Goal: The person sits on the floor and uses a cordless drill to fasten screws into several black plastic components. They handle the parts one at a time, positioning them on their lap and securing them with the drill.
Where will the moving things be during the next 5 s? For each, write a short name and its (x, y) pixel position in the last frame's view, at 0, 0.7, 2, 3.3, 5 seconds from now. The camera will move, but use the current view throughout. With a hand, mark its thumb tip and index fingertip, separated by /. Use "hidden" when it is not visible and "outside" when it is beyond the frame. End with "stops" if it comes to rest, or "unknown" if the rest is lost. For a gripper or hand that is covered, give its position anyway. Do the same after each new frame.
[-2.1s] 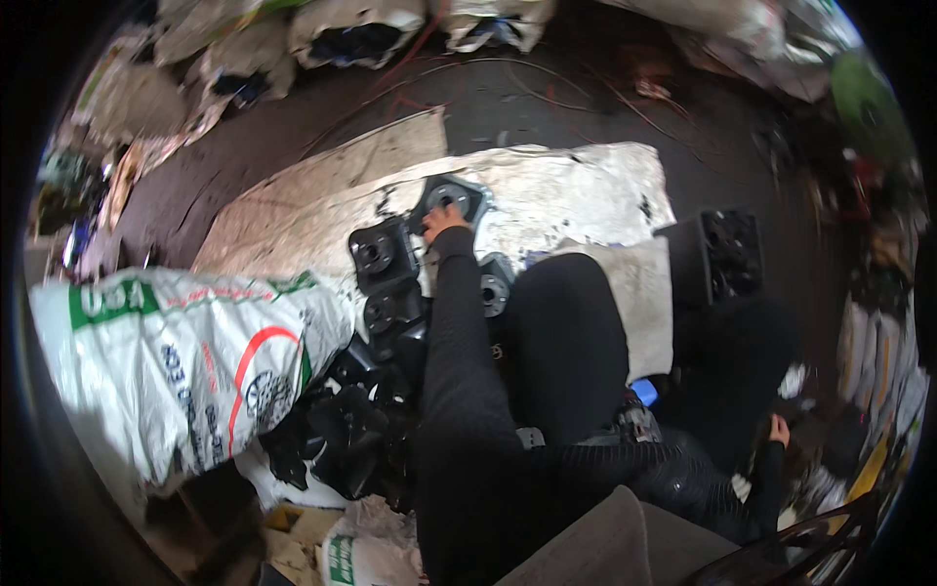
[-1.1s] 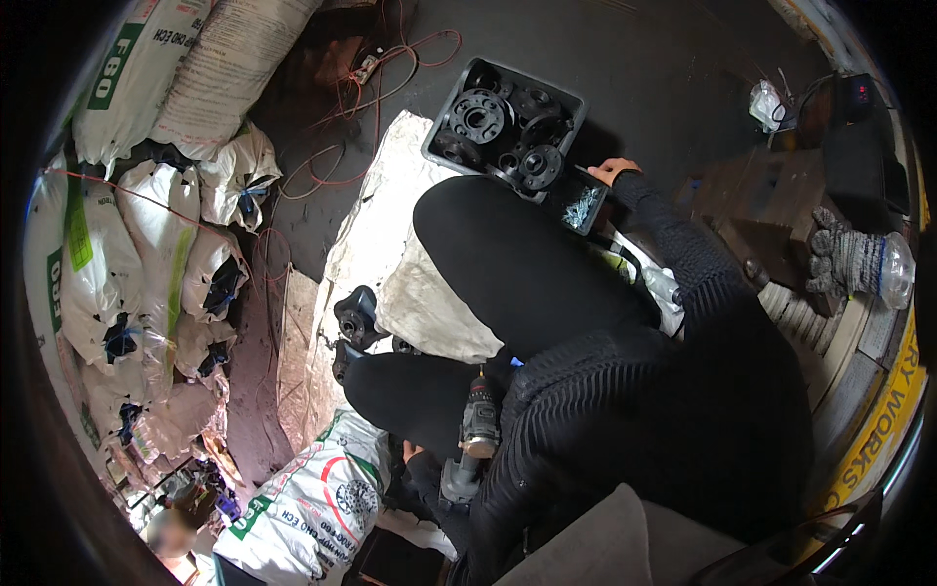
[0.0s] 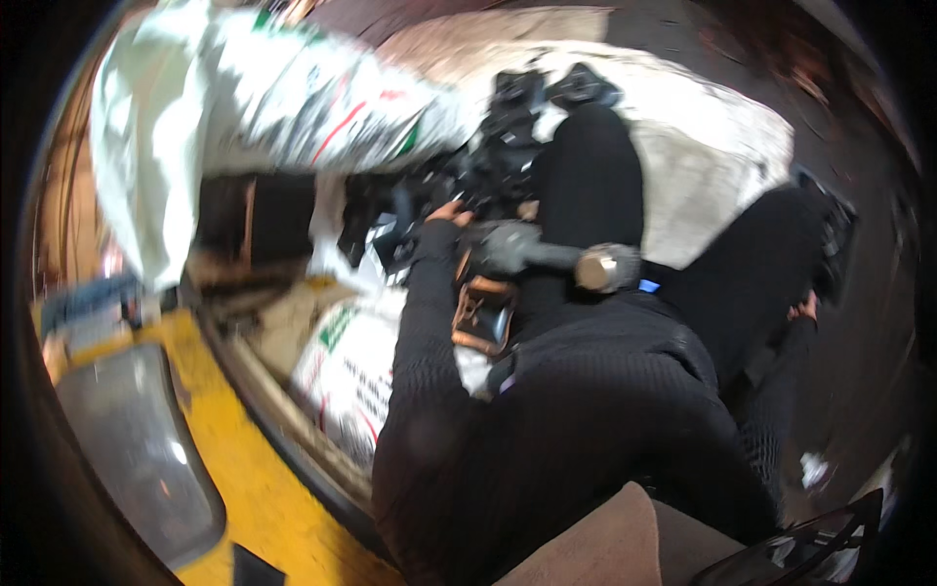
black square plastic horn: hidden hidden (684, 165) (694, 129) (501, 203)
black round plastic flange: hidden hidden (830, 289) (818, 284) (813, 276)
left hand: (469, 215)/(458, 202) (507, 197)/(501, 186) (655, 146)/(643, 130) (680, 154)/(688, 104) (501, 230)/(491, 219)
right hand: (805, 296)/(808, 294) (799, 337)/(801, 339) (815, 312)/(837, 303) (789, 296)/(815, 295) (790, 285)/(813, 288)

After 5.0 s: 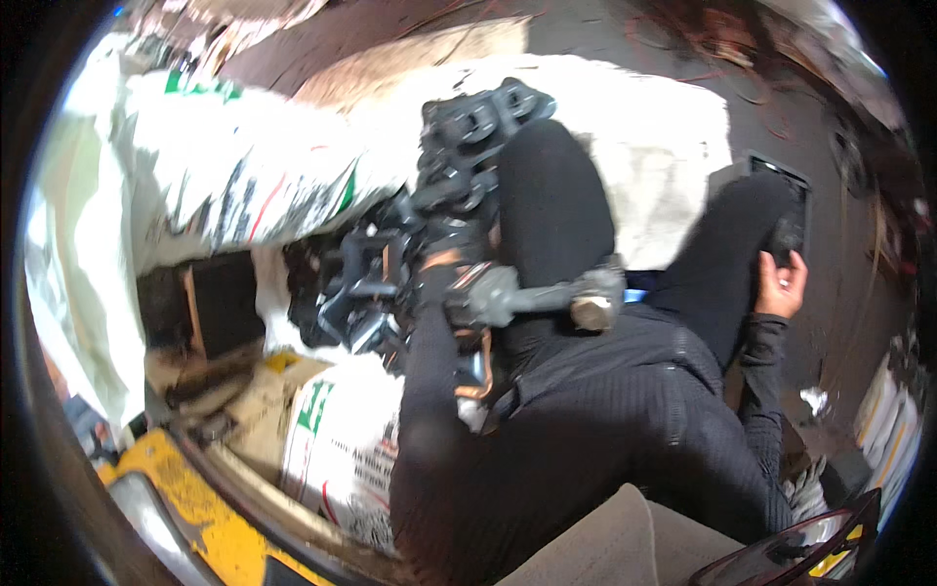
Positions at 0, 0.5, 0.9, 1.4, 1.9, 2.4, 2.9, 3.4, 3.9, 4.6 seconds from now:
grey cordless drill: (539, 299) (539, 299) (539, 299) (571, 274) (537, 223) (577, 243) (576, 252) (565, 206) (583, 236) (557, 190)
black square plastic horn: (454, 237) (649, 178) (659, 189) (652, 188) (668, 179) (668, 179) (668, 179) (642, 182) (661, 182) (650, 180)
black round plastic flange: (786, 242) (742, 191) (652, 196) (651, 196) (663, 191) (663, 191) (663, 191) (635, 194) (645, 201) (637, 196)
left hand: (460, 265)/(447, 256) (647, 182)/(634, 162) (585, 218)/(589, 196) (568, 291)/(588, 245) (568, 258)/(562, 190) (606, 276)/(614, 208) (595, 280)/(616, 216) (592, 231)/(588, 188) (603, 254)/(608, 206) (585, 219)/(589, 169)
right hand: (766, 255)/(788, 252) (728, 234)/(751, 206) (654, 228)/(659, 205) (650, 214)/(656, 198) (698, 196)/(680, 180) (699, 222)/(709, 172) (681, 248)/(680, 186) (641, 193)/(655, 163) (655, 205)/(657, 169) (643, 203)/(660, 183)

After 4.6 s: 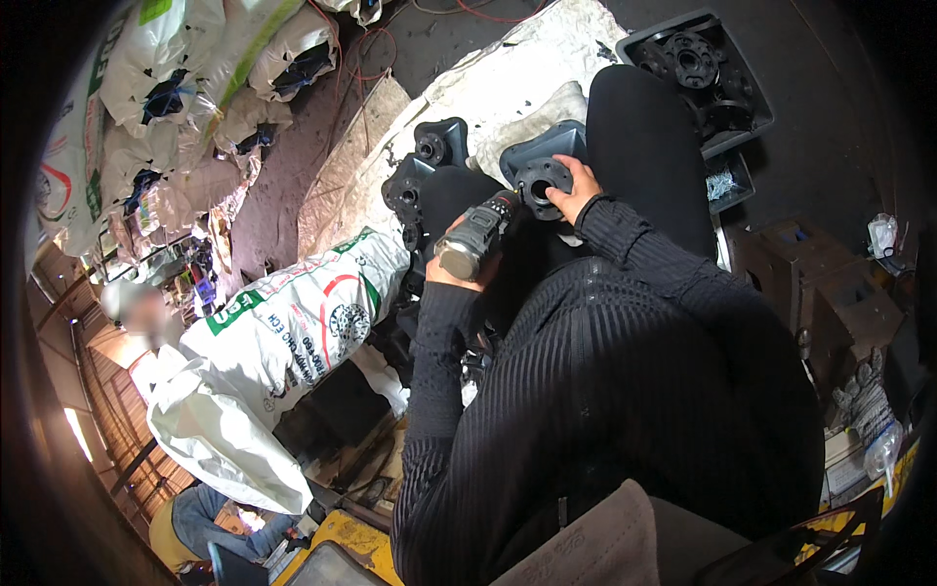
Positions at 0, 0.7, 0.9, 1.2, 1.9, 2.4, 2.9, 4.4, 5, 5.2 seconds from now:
grey cordless drill: (474, 237) (465, 201) (464, 204) (476, 201) (491, 194) (492, 200) (461, 256) (538, 279) stops
left hand: (496, 255)/(474, 216) (485, 228)/(476, 196) (482, 231)/(472, 199) (487, 232)/(470, 199) (495, 229)/(478, 189) (499, 223)/(488, 185) (483, 274)/(489, 236) (538, 293)/(533, 250) stops
right hand: (549, 192)/(557, 158) (539, 184)/(554, 155) (540, 186)/(554, 156) (549, 186)/(565, 156) (559, 191)/(570, 155) (558, 193)/(561, 156) (559, 179)/(559, 148) (550, 167)/(542, 141) stops

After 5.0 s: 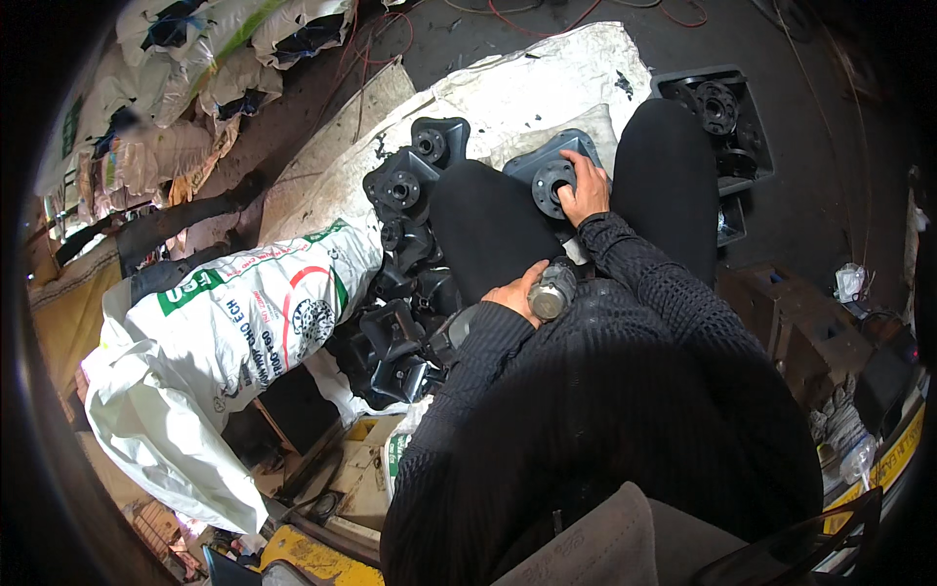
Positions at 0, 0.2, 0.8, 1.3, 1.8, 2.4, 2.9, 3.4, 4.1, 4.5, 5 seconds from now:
grey cordless drill: (548, 293) (550, 290) (541, 294) (532, 286) (541, 289) (545, 288) (520, 303) (509, 321) (517, 294) (541, 291) (561, 270)
handful of small silver screws: hidden hidden hidden hidden hidden (722, 217) (749, 217) (617, 238) hidden hidden hidden
left hand: (548, 307)/(544, 263) (549, 304)/(545, 261) (541, 317)/(536, 264) (536, 310)/(543, 256) (529, 322)/(532, 262) (534, 319)/(538, 260) (513, 309)/(510, 268) (510, 328)/(502, 286) (526, 314)/(515, 265) (548, 318)/(529, 254) (570, 291)/(544, 226)
right hand: (569, 185)/(566, 154) (568, 186)/(567, 152) (692, 186)/(692, 165) (690, 223)/(699, 209) (690, 211)/(701, 208) (728, 211)/(725, 206) (751, 210)/(747, 189) (615, 219)/(590, 198) (602, 206)/(585, 186) (593, 207)/(581, 184) (591, 212)/(584, 183)

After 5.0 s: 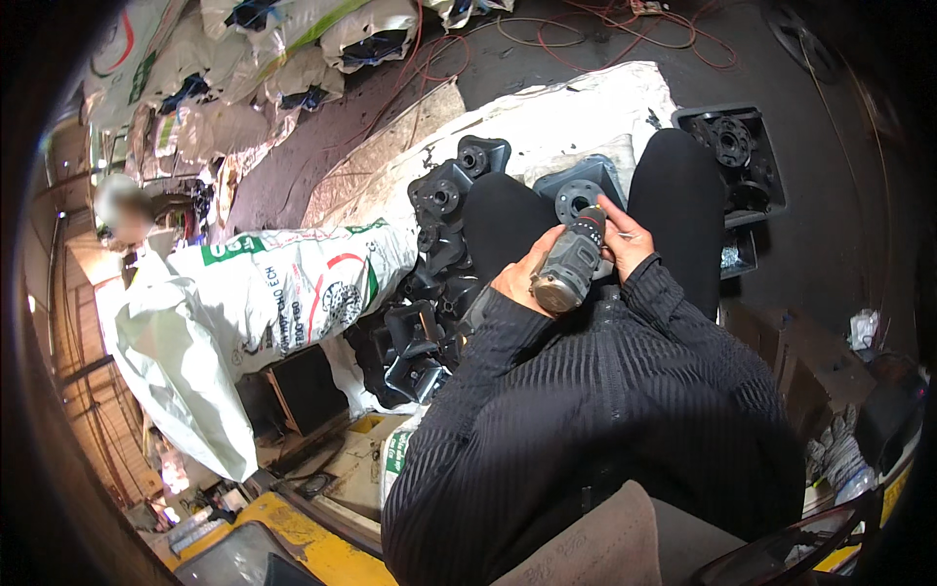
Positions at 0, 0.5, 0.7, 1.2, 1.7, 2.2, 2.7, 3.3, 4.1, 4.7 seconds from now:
grey cordless drill: (568, 265) (523, 271) (521, 274) (521, 286) (516, 281) (521, 253) (542, 249) (539, 246) (542, 282) (542, 280)
left hand: (575, 285)/(557, 225) (538, 286)/(538, 250) (536, 290)/(535, 255) (527, 295)/(527, 259) (525, 296)/(528, 261) (530, 276)/(524, 232) (539, 274)/(538, 225) (540, 271)/(539, 226) (549, 297)/(556, 259) (549, 292)/(552, 254)
right hand: (604, 223)/(600, 198) (611, 216)/(602, 210) (608, 217)/(598, 213) (600, 221)/(594, 220) (600, 225)/(589, 224) (605, 222)/(603, 217) (588, 249)/(598, 216) (589, 245)/(597, 208) (626, 212)/(584, 225) (616, 214)/(580, 233)

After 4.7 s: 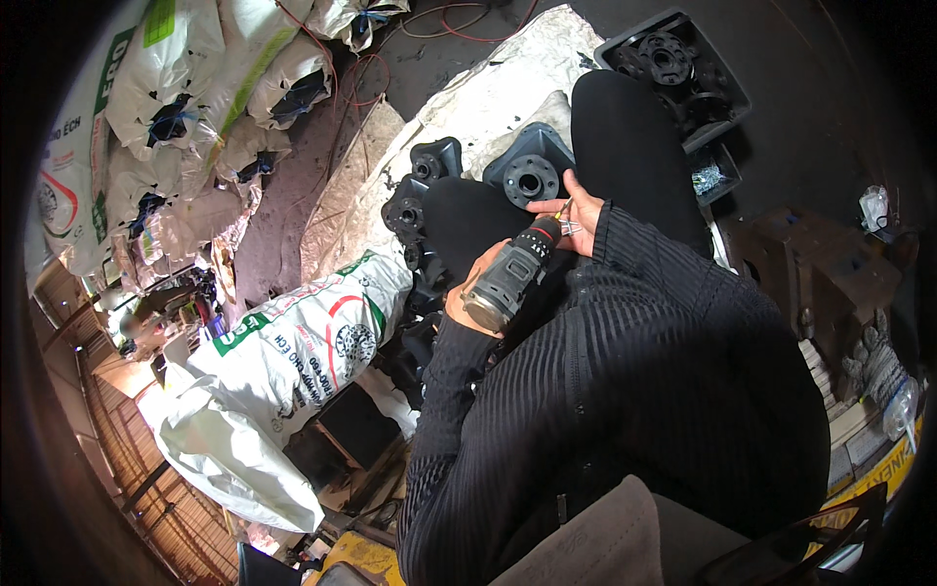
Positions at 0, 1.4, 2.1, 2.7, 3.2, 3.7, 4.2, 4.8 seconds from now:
grey cordless drill: (509, 275) (521, 216) (487, 275) (485, 269) (494, 268) (494, 212) (506, 196) (507, 190)
left hand: (520, 285)/(512, 247) (527, 241)/(509, 196) (505, 289)/(499, 258) (502, 282)/(489, 247) (507, 281)/(493, 237) (503, 244)/(485, 194) (503, 227)/(493, 178) (513, 219)/(494, 187)
right hand: (567, 180)/(537, 213) (542, 215)/(537, 224) (557, 206)/(537, 206) (555, 191)/(538, 198) (553, 191)/(537, 200) (558, 212)/(547, 216) (558, 218)/(544, 215) (556, 204)/(543, 203)

